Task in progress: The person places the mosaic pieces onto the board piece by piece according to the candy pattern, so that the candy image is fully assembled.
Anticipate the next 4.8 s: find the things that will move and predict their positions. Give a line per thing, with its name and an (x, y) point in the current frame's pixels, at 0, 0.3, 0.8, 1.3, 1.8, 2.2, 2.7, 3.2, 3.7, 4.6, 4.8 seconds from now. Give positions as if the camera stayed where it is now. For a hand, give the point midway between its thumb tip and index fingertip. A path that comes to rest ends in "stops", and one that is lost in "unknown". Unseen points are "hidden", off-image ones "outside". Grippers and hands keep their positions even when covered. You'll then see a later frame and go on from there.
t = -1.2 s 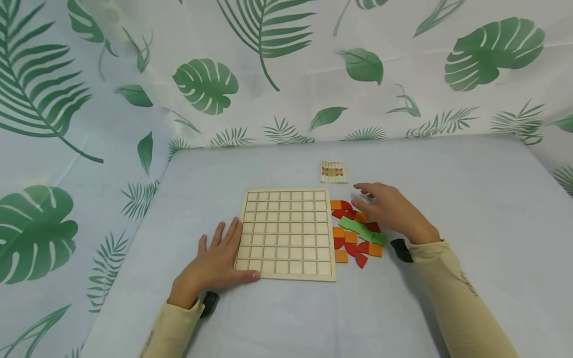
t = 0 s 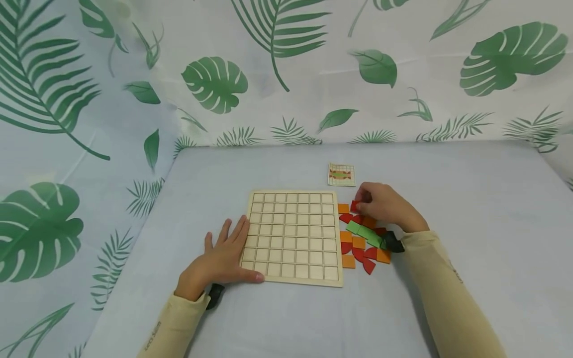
red quarter-circle tile: (355, 207) (345, 196) (312, 199) (283, 208) (272, 212) (257, 215) stops
right hand: (365, 206) (355, 195) (322, 198) (296, 209) (284, 211) (271, 214) (266, 214) (267, 214) (267, 214) (282, 218) (294, 213)

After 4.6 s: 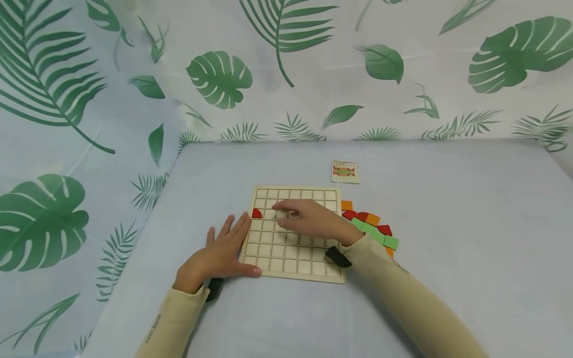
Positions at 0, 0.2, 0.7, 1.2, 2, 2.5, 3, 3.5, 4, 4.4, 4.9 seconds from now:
orange square tile: (346, 206) (346, 206) hidden hidden (347, 205) (346, 199) (325, 204) (303, 213) (274, 221) (264, 224) (257, 222)
right hand: (285, 214) (297, 210) (332, 191) (350, 199) (357, 205) (355, 198) (337, 204) (317, 212) (289, 221) (278, 222) (272, 221)

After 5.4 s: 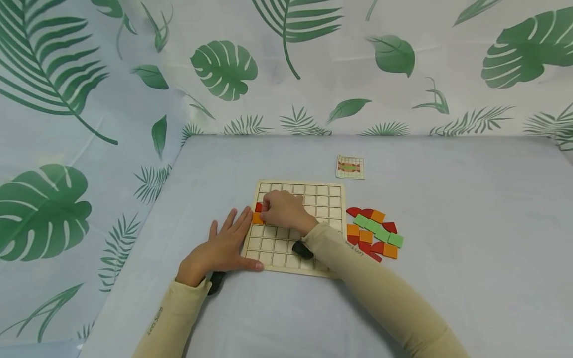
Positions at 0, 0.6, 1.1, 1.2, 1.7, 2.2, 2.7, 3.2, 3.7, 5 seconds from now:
red quarter-circle tile: (354, 212) (354, 212) (354, 212) (354, 212) (354, 212) (354, 212) (354, 212) (354, 212) (354, 208) (321, 206)
right hand: (275, 216) (275, 218) (279, 228) (284, 229) (301, 226) (343, 204) (361, 213) (363, 214) (363, 208) (332, 205)

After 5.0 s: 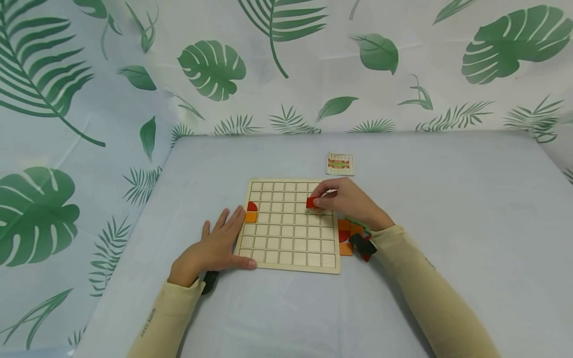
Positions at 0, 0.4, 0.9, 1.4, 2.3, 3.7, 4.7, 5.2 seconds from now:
red quarter-circle tile: (312, 203) (292, 209) (263, 222) (248, 227) stops
right hand: (322, 202) (304, 209) (277, 220) (264, 224) (264, 224) (278, 248) (343, 203) (365, 209)

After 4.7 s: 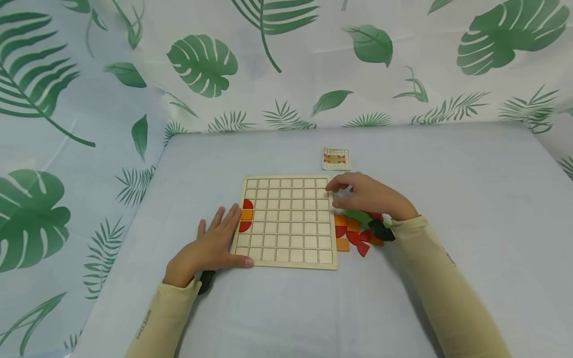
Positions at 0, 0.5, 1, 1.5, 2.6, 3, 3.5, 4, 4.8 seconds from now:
red quarter-circle tile: (352, 203) (352, 203) (352, 202) (349, 197) (305, 200) (285, 198) (264, 198) (260, 203) (260, 204)
right hand: (339, 199) (361, 204) (362, 203) (357, 196) (317, 198) (296, 197) (274, 196) (271, 201) (269, 202)

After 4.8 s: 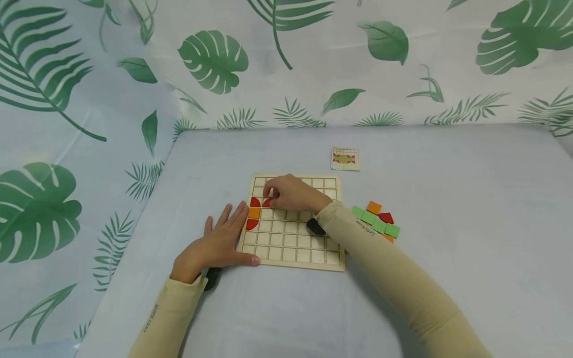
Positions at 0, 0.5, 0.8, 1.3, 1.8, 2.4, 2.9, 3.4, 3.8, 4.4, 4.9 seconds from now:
right hand: (277, 201) (287, 210) (291, 216) (303, 213) (323, 201) (364, 196) (384, 207) (383, 208) (369, 209) (363, 208) (362, 207)

